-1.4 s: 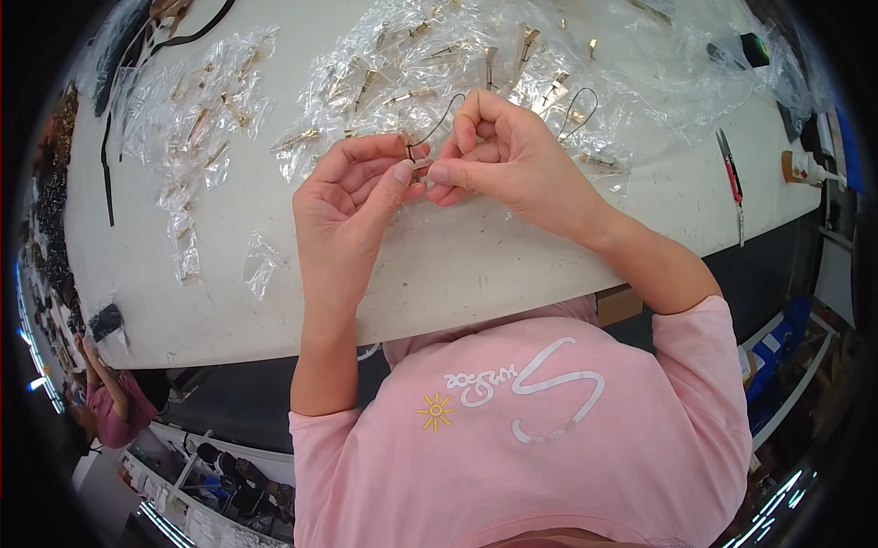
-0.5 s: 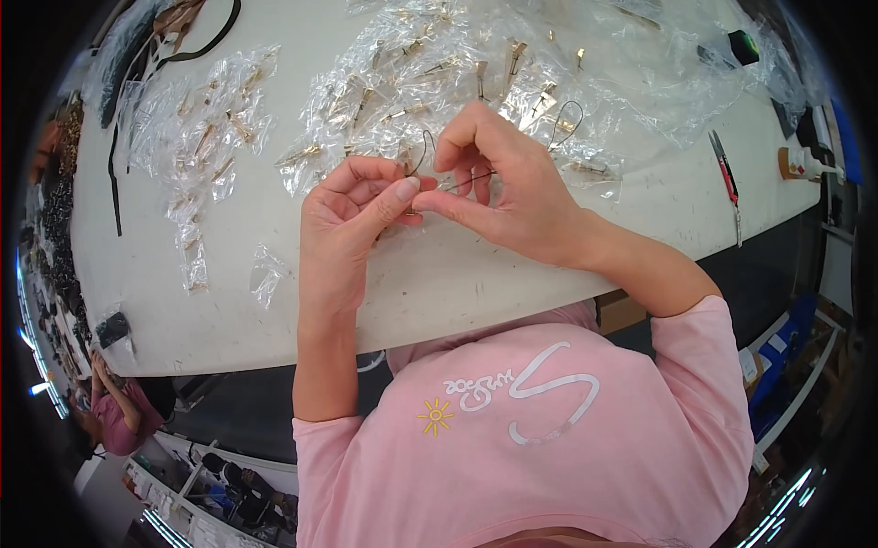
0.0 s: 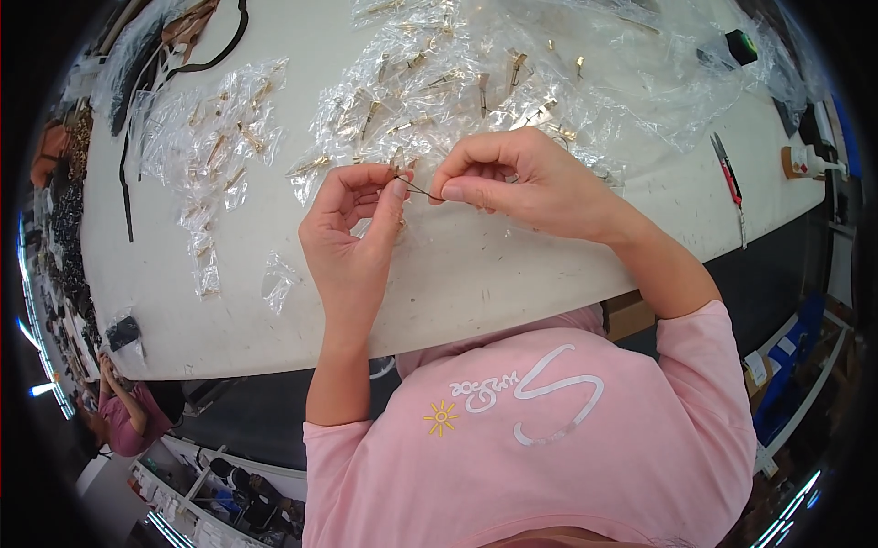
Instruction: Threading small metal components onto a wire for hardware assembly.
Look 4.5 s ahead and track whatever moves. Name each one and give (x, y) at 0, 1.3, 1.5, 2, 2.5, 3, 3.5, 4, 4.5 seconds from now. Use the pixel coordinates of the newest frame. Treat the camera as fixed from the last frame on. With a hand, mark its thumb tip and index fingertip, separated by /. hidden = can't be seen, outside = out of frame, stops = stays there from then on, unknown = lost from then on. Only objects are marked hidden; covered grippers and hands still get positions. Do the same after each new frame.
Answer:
gold metal clasp piece: (398, 178) (415, 186) (418, 182) (383, 183) (411, 189) (409, 197) (336, 162) hidden hidden
thin black cord: (432, 197) (450, 217) (475, 216) (449, 200) (467, 188) (552, 145) (484, 168) (503, 168) (496, 173)
left hand: (399, 187)/(391, 172) (413, 193)/(408, 184) (420, 196)/(418, 189) (378, 173)/(381, 166) (402, 174)/(401, 168) (397, 178)/(400, 175) (329, 172)/(333, 167) (446, 197)/(441, 194) (445, 196)/(438, 194)
right hand: (453, 188)/(440, 186) (458, 199)/(438, 207) (460, 159)/(437, 167) (463, 188)/(435, 199) (435, 202)/(439, 191) (432, 194)/(439, 187) (526, 118)/(518, 119) (462, 188)/(462, 177) (454, 192)/(458, 177)

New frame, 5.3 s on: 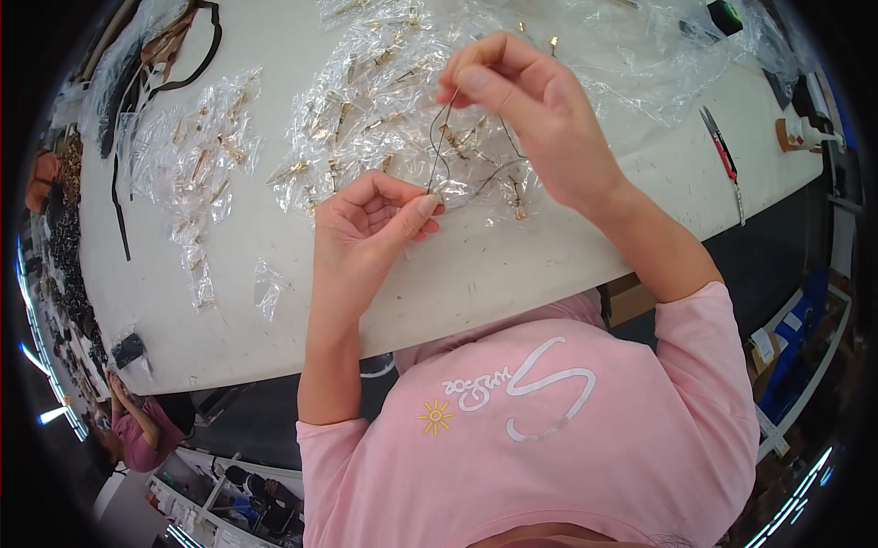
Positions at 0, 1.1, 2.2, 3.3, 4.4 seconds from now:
gold metal clasp piece: (432, 200) (392, 259) hidden (384, 218) (427, 203)
thin black cord: (473, 144) (552, 154) (501, 199) (505, 169) (576, 152)
red-handled thread snips: (724, 155) (724, 155) (724, 155) (729, 151) (495, 193)
left hand: (431, 206)/(427, 203) (393, 269)/(385, 266) (389, 204)/(380, 204) (370, 219)/(378, 191) (416, 211)/(420, 180)

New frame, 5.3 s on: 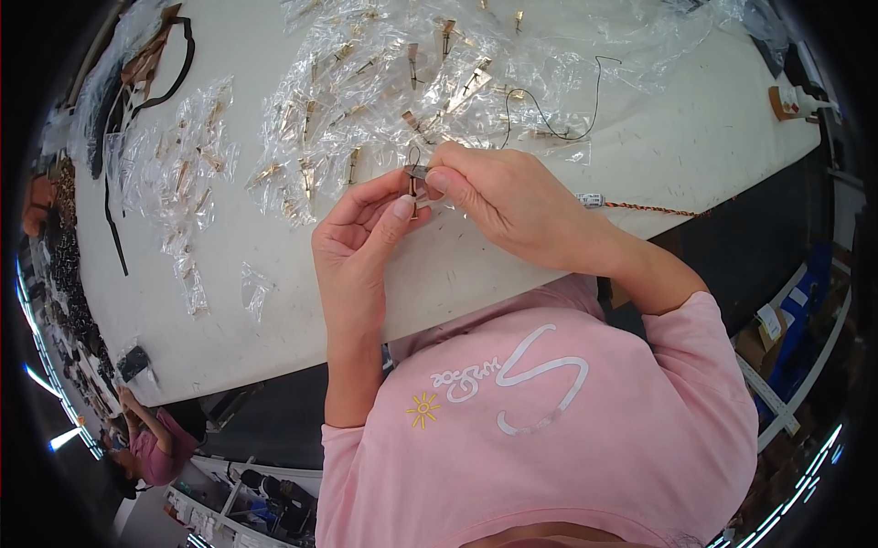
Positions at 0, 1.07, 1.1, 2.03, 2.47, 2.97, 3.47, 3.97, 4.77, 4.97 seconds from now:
gold metal clasp piece: (413, 196) (348, 190) (343, 194) (327, 196) (337, 191) (309, 183) (305, 181) (302, 205) (351, 178) (351, 178)
red-handled thread snips: (460, 179) (718, 119) stops
small clear plastic bag: (255, 292) (255, 292) (255, 292) (287, 260) (298, 229) (300, 194) (298, 195) (304, 209) (348, 195) (348, 195)
left hand: (407, 202)/(402, 171) (328, 217)/(308, 217) (322, 219)/(302, 220) (271, 269)/(274, 256) (296, 247)/(300, 226) (263, 220)/(306, 189) (240, 210)/(267, 156) (254, 210)/(273, 165) (204, 241)/(194, 228) (210, 208)/(201, 197)
right hand: (437, 181)/(450, 185) (365, 217)/(375, 189) (354, 220)/(366, 193) (320, 212)/(304, 189) (345, 202)/(328, 178) (289, 205)/(255, 186) (288, 176)/(264, 164) (299, 208)/(286, 188) (389, 151)/(366, 144) (383, 180)/(366, 178)

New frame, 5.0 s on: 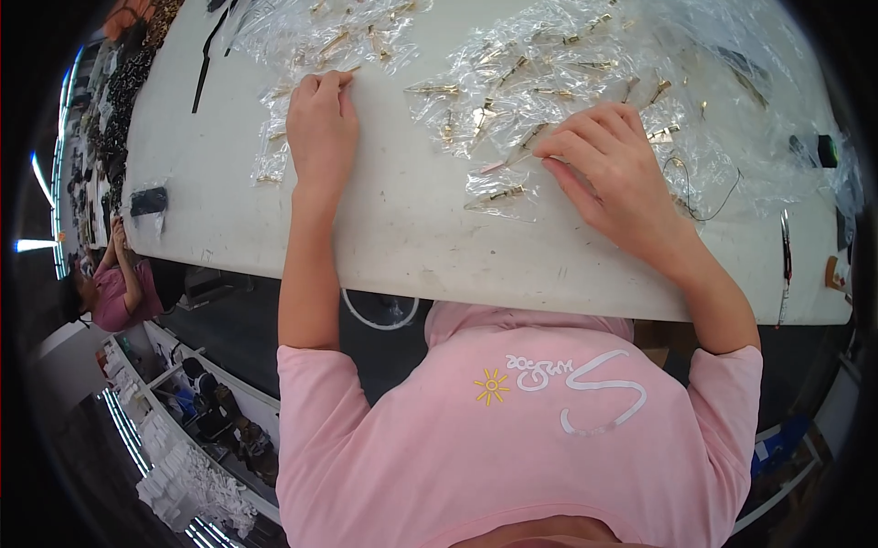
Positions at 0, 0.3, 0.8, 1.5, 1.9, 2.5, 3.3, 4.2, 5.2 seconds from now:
gold metal stick piece: (346, 73) (403, 98) (532, 135) (567, 123) hidden hidden (554, 156) (383, 121) (382, 129)
small clear plastic bag: (348, 77) (402, 104) (528, 167) (549, 144) (561, 141) (549, 164) (544, 157) (390, 127) (405, 135)
left hand: (351, 88)/(347, 73) (381, 116)/(389, 106) (504, 147)/(499, 136) (517, 149)/(491, 110) (545, 167)/(559, 131) (554, 171)/(553, 147) (535, 170)/(540, 151) (369, 140)/(372, 140) (378, 138)/(385, 136)
right hand: (564, 163)/(557, 153) (577, 158)/(569, 138) (561, 164)/(548, 158) (566, 149)/(560, 157) (565, 153)/(560, 167) (575, 171)/(569, 176) (567, 157)/(566, 158) (446, 117)/(444, 127) (435, 126)/(418, 119)

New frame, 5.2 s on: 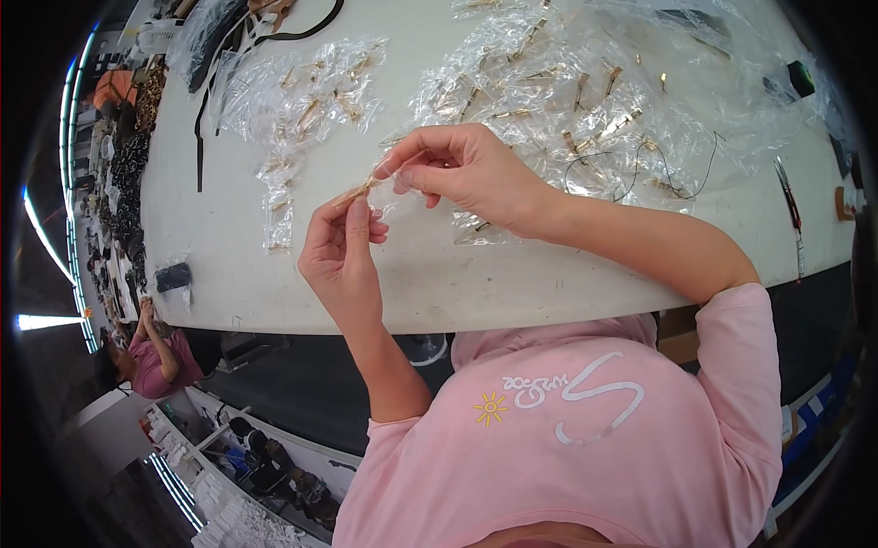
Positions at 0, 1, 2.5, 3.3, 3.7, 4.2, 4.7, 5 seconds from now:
gold metal stick piece: (357, 192) (370, 194) (438, 176) (490, 197) (497, 207) (344, 192) (417, 178) (424, 173)
small clear plastic bag: (383, 189) (394, 190) (361, 216) stops
left hand: (356, 201)/(363, 196) (369, 201)/(368, 199) (460, 197)/(474, 184) (508, 217)/(501, 212) (489, 218)/(491, 206) (356, 214)/(367, 205) (415, 203)/(425, 205) (423, 198)/(431, 201)
right hand: (400, 180)/(384, 177) (408, 199)/(411, 189) (480, 201)/(473, 184) (506, 207)/(507, 201) (499, 191)/(496, 187) (580, 120)/(572, 113) (486, 198)/(487, 189) (488, 200)/(488, 189)

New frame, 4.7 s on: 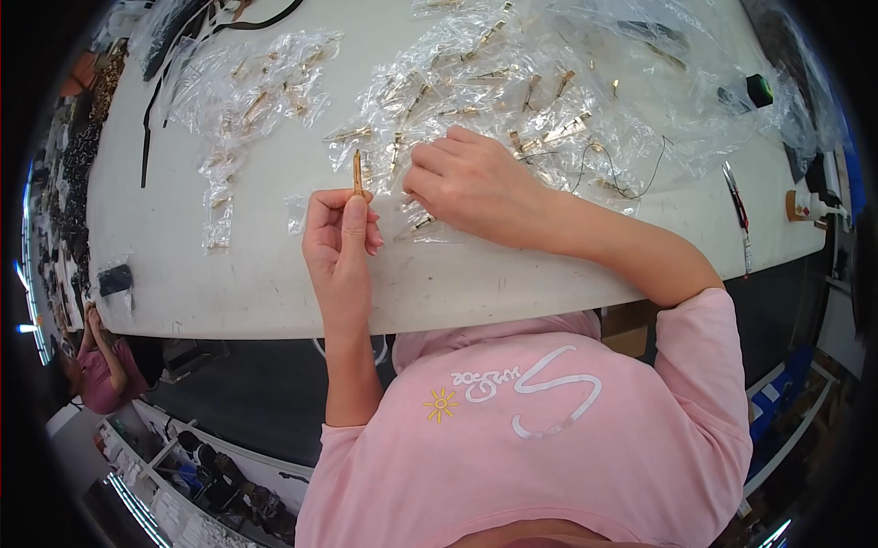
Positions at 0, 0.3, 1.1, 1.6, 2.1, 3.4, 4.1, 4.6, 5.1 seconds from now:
thin black cord: (615, 182) (615, 182) (615, 182) (615, 182) (615, 182) (585, 195) (557, 196) (596, 196) (592, 194)
gold metal stick piece: (358, 174) (365, 168) (405, 176) (406, 154) (420, 156) (445, 170) (455, 198) (460, 188) (465, 178)
left hand: (355, 199)/(364, 202) (363, 194)/(371, 197) (399, 201)/(400, 200) (405, 183)/(405, 185) (418, 185)/(422, 191) (446, 176)/(458, 175) (456, 210)/(464, 208) (464, 181)/(469, 166) (453, 181)/(455, 173)
right hand: (426, 196)/(427, 187) (428, 198)/(429, 187) (434, 163)/(432, 159) (441, 163)/(444, 152) (450, 176)/(452, 163) (482, 224)/(500, 211) (501, 146)/(484, 169) (496, 178)/(501, 170) (503, 177)/(493, 163)

